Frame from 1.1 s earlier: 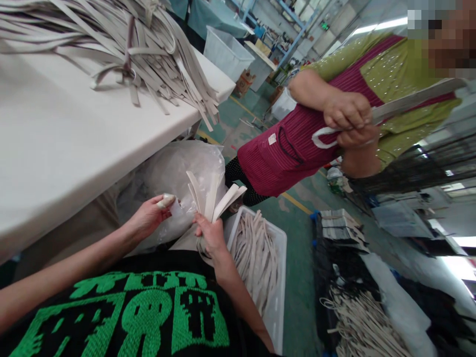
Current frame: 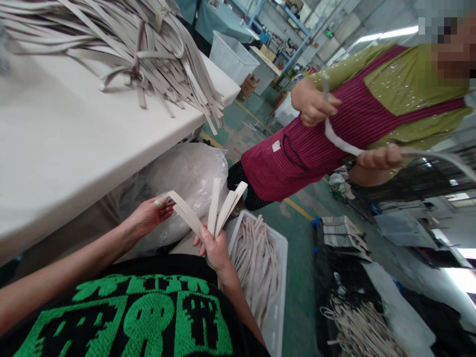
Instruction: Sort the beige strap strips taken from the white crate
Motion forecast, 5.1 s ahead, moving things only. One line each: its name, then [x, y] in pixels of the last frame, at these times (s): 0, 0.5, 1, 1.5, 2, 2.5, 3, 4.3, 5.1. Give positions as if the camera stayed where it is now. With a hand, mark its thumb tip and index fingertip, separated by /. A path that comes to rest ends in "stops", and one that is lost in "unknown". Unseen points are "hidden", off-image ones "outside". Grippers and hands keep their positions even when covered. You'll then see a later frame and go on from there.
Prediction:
bunch of beige strap strips: [214, 218] [212, 217] [210, 217] [207, 220] [203, 218] [207, 224] [206, 217] [219, 223] [221, 221]
clear plastic sleeve: [164, 199] [166, 199] [166, 198] [165, 200] [163, 199] [161, 197] [163, 196] [164, 190] [177, 197]
left hand: [170, 200]/[171, 199] [175, 202]/[172, 202] [174, 202]/[172, 201] [174, 202]/[171, 202] [170, 200]/[168, 199] [166, 198]/[167, 199] [178, 207]/[174, 209] [189, 215]/[188, 218] [193, 217]/[192, 221]
right hand: [201, 227]/[196, 235] [200, 225]/[196, 237] [200, 225]/[196, 235] [197, 228]/[194, 236] [195, 227]/[195, 238] [196, 236]/[193, 229] [191, 229]/[191, 225] [201, 235]/[201, 243] [204, 235]/[203, 240]

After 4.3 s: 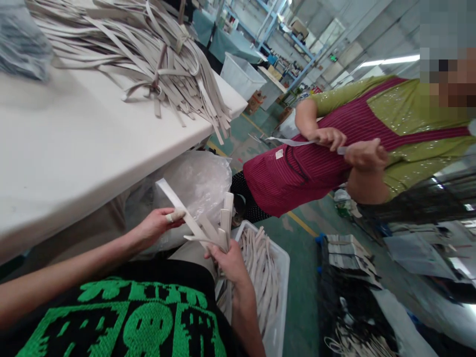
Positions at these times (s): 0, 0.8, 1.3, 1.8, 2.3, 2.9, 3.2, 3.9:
bunch of beige strap strips: [220, 230] [222, 227] [208, 215] [210, 214] [232, 209] [220, 213] [218, 211] [244, 237]
clear plastic sleeve: [170, 193] [182, 201] [175, 204] [178, 206] [181, 204] [184, 209] [184, 232] [182, 226]
left hand: [192, 219]/[190, 222] [196, 221]/[194, 225] [195, 220]/[191, 223] [194, 226]/[190, 228] [189, 212]/[184, 214] [193, 229]/[191, 227] [196, 234]/[196, 234] [187, 204]/[189, 202]
right hand: [201, 240]/[201, 249] [205, 240]/[203, 245] [198, 233]/[196, 239] [196, 228]/[193, 232] [212, 216]/[208, 218] [199, 226]/[199, 221] [191, 225]/[188, 222] [222, 246]/[222, 249]

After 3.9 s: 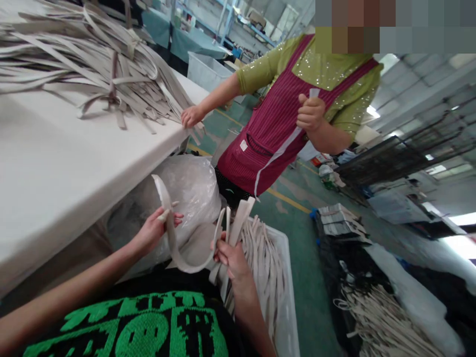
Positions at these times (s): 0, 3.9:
bunch of beige strap strips: [234, 228] [274, 257]
left hand: [173, 210]/[176, 208] [168, 209]/[160, 215]
right hand: [214, 242]/[216, 245] [263, 263]/[260, 270]

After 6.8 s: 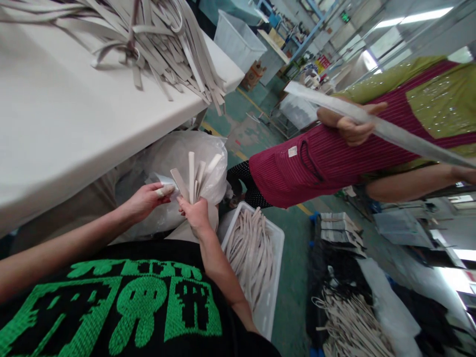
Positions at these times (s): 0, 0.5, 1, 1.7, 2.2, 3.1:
bunch of beige strap strips: [193, 187] [209, 194] [203, 202] [204, 205] [193, 193] [204, 197]
right hand: [178, 197]/[180, 200] [192, 202]/[188, 211] [191, 211]/[188, 225] [191, 206]/[190, 220] [185, 204]/[186, 211] [191, 207]/[190, 213]

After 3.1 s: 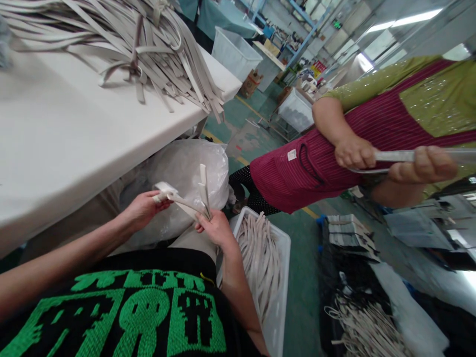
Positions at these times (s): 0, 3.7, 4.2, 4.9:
bunch of beige strap strips: [205, 203] hidden [262, 207] [255, 231]
clear plastic sleeve: [166, 190] hidden [210, 224] [179, 231]

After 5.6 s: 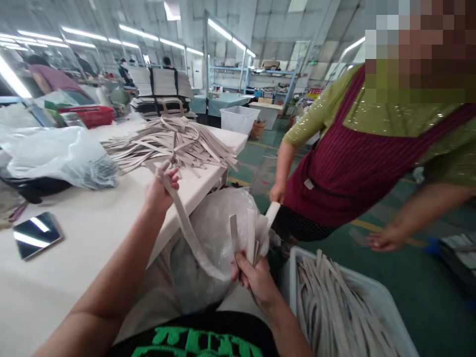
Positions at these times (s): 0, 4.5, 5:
bunch of beige strap strips: [253, 241] [276, 260] [222, 233]
right hand: [233, 251]/[227, 264] [265, 260]/[258, 269] [213, 246]/[212, 259]

